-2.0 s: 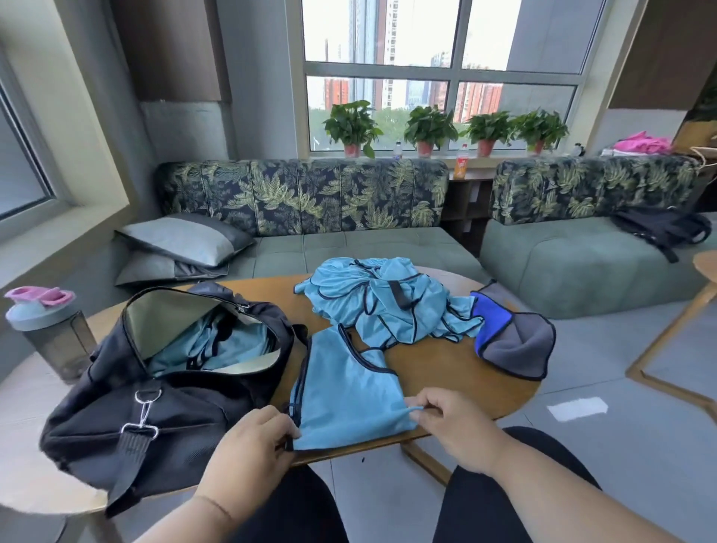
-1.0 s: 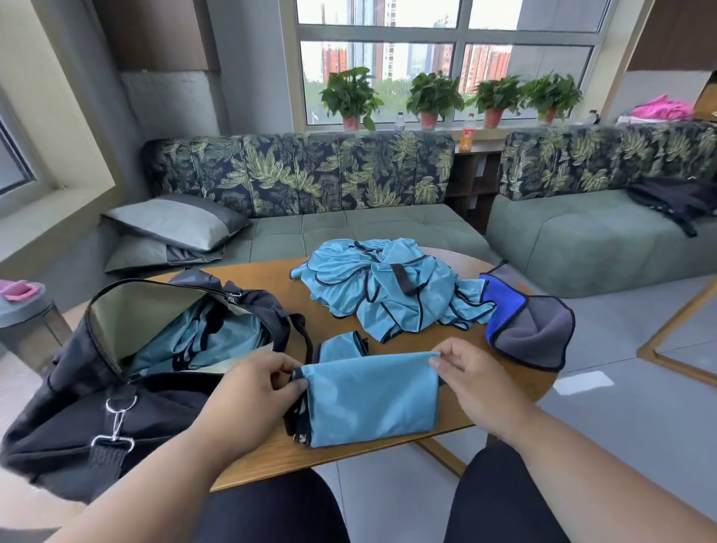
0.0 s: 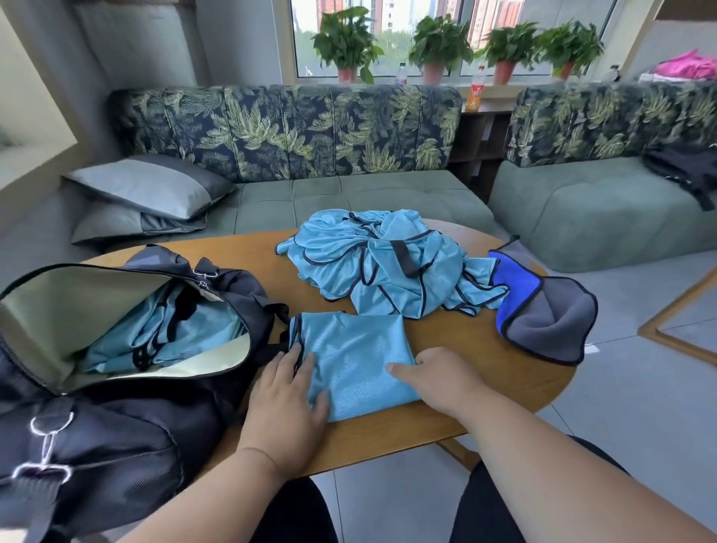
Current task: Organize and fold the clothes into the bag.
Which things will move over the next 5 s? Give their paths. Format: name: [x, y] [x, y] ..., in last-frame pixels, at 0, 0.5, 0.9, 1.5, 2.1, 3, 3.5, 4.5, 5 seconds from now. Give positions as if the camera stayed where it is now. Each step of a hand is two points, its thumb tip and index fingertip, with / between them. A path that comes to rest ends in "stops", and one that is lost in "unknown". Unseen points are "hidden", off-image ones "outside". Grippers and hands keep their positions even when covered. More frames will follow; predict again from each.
light blue sports vest with black trim: [353, 365] [367, 361] [381, 270] [369, 391] [372, 387] [361, 403] [356, 408] [354, 411] [350, 407]
left hand: [323, 390]/[310, 353] [318, 381]/[304, 336] [310, 376]/[283, 335] [299, 420]/[314, 405] [304, 414]/[317, 401] [328, 441]/[341, 387] [329, 392]/[319, 387] [292, 419]/[325, 387] [308, 410]/[319, 416]
right hand: [388, 365]/[426, 377] [411, 353]/[401, 341] [400, 255]/[419, 245] [372, 467]/[363, 394] [393, 442]/[352, 437] [401, 401]/[383, 403] [397, 418]/[369, 423] [403, 413]/[387, 421] [385, 398]/[365, 396]

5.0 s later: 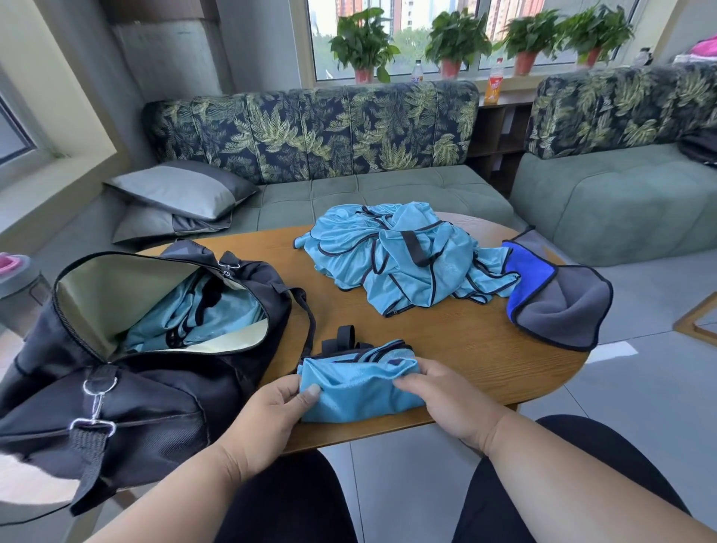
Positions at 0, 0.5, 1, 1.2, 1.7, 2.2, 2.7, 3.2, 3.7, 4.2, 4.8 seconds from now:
light blue sports vest with black trim: [358, 383] [349, 379] [354, 381] [355, 383] [352, 384] [351, 381] [348, 385] [344, 397] [306, 393] [206, 364] [175, 343]
black duffel bag: [151, 360] [151, 360] [151, 360] [151, 360] [151, 360] [151, 360] [151, 360] [151, 360] [151, 360] [151, 360] [179, 375]
left hand: [320, 384]/[331, 391] [298, 377]/[289, 361] [331, 359]/[311, 365] [321, 357]/[310, 368] [318, 352]/[308, 366] [317, 342]/[293, 346] [317, 365]/[313, 373] [316, 366]/[310, 361] [291, 352]/[273, 321] [201, 334]/[222, 332] [186, 324]/[181, 331]
right hand: [391, 375]/[372, 373] [381, 361]/[379, 340] [380, 354]/[383, 345] [378, 355]/[372, 347] [370, 367]/[383, 374] [376, 364]/[388, 342] [381, 371]/[386, 364] [385, 399]/[391, 390] [313, 388]/[311, 366] [211, 350]/[214, 335] [253, 306]/[276, 324]

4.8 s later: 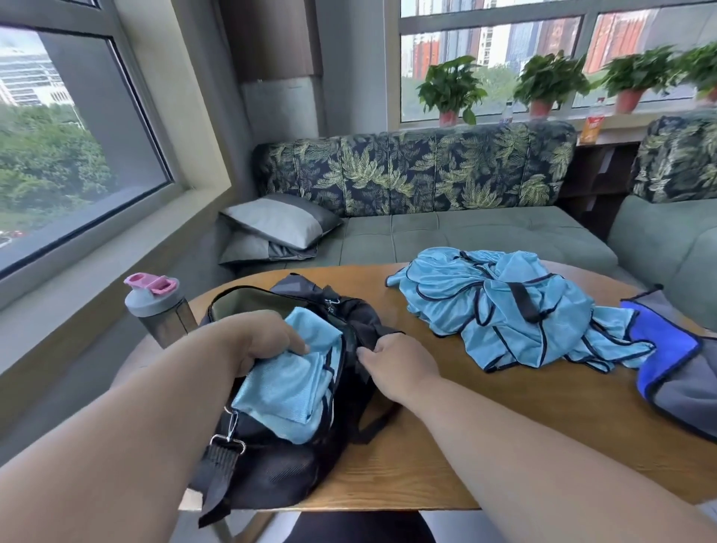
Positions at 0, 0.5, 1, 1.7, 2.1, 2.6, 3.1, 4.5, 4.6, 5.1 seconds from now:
light blue sports vest with black trim: [294, 375] [317, 335] [336, 361] [352, 360] [349, 378] [334, 371] stops
black duffel bag: [286, 403] [301, 386] [296, 389] [288, 388] [292, 398] [300, 410] [316, 382] [358, 391] [358, 390] [314, 377]
left hand: [305, 358]/[298, 364] [325, 320]/[334, 334] [357, 332]/[360, 341] [374, 356]/[369, 331] [368, 359]/[356, 330] [307, 371]/[299, 361] [287, 462]/[301, 418] [269, 327]/[236, 360] [275, 339]/[250, 363] [209, 291]/[212, 318]
right hand: [363, 348]/[387, 369] [368, 317]/[378, 336] [378, 333]/[389, 355] [392, 347]/[400, 376] [420, 340]/[421, 358] [322, 325]/[320, 277] [358, 270]/[375, 279] [395, 328]/[423, 341] [395, 332]/[418, 347] [352, 307]/[353, 328]

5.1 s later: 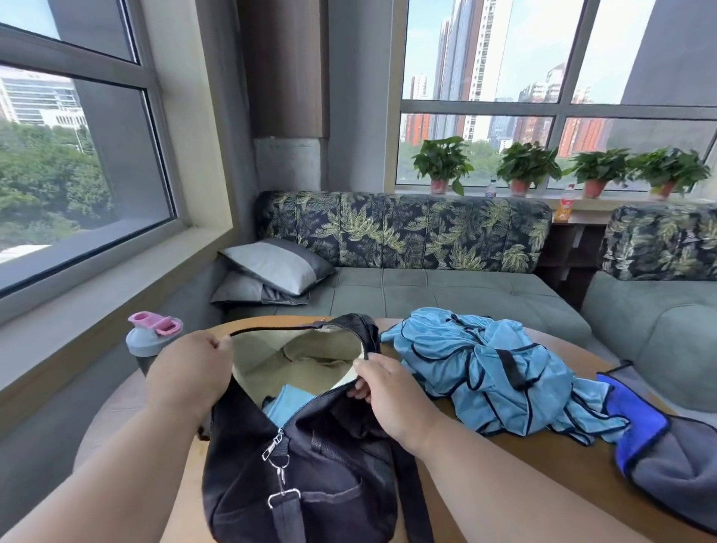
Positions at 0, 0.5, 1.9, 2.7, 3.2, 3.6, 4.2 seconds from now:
black duffel bag: [305, 431] [302, 437] [276, 421] stops
light blue sports vest with black trim: [511, 381] [511, 381] [535, 384] [483, 409] [515, 427] [523, 421] [503, 422]
left hand: [220, 337]/[219, 365] [255, 358]/[241, 361] [491, 382]/[485, 383] [395, 373]/[408, 384] [430, 437]/[412, 387] [477, 479]/[481, 493] [410, 387]/[444, 411]
right hand: [358, 365]/[360, 386] [366, 374]/[369, 408] [546, 419]/[539, 430] [514, 443]/[503, 448] [538, 433]/[522, 432] [525, 438]/[502, 439] [558, 488]/[575, 468]

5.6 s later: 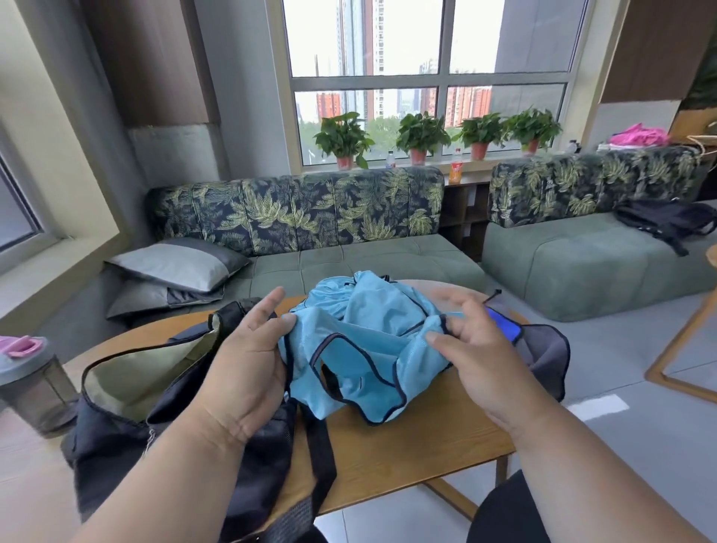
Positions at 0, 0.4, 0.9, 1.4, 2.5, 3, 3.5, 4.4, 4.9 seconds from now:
light blue sports vest with black trim: [364, 347] [372, 350] [377, 360] [378, 359] [377, 353] [369, 370] [362, 391] [351, 428] [357, 439]
left hand: [293, 319]/[289, 287] [345, 349]/[326, 295] [345, 359]/[319, 328] [336, 370]/[332, 326] [324, 303]/[322, 319] [280, 142]/[293, 180] [333, 184]/[348, 216] [328, 189]/[311, 224] [331, 223]/[317, 250]
right hand: [428, 333]/[426, 299] [356, 384]/[356, 367] [386, 355]/[387, 368] [392, 345]/[394, 353] [406, 301]/[404, 309] [458, 191]/[449, 155] [403, 184]/[381, 132] [401, 215]/[433, 227] [357, 348]/[372, 302]

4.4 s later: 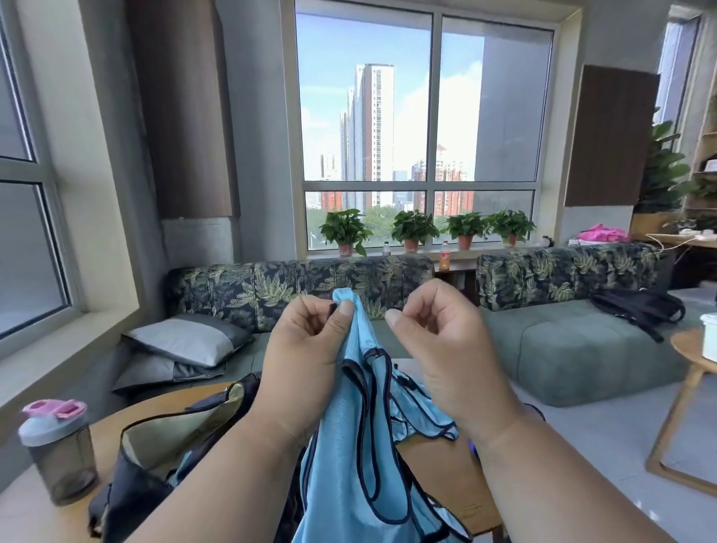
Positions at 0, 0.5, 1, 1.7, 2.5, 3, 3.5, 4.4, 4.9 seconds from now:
light blue sports vest with black trim: [358, 448] [361, 460] [359, 462] [363, 464] [371, 474] [378, 480] [352, 474] [336, 472] [335, 466]
left hand: [348, 300]/[338, 319] [347, 317]/[338, 333] [348, 327]/[339, 346] [347, 348]/[338, 306] [343, 353]/[323, 367] [366, 398]/[380, 389] [337, 342]/[355, 345] [316, 335]/[333, 338] [299, 332]/[312, 331]
right hand: [389, 315]/[407, 323] [363, 396]/[372, 368] [378, 371]/[379, 368] [389, 366]/[379, 360] [401, 370]/[411, 384] [393, 369]/[416, 398] [360, 437]/[375, 425] [369, 457]/[360, 455] [373, 439]/[367, 418]

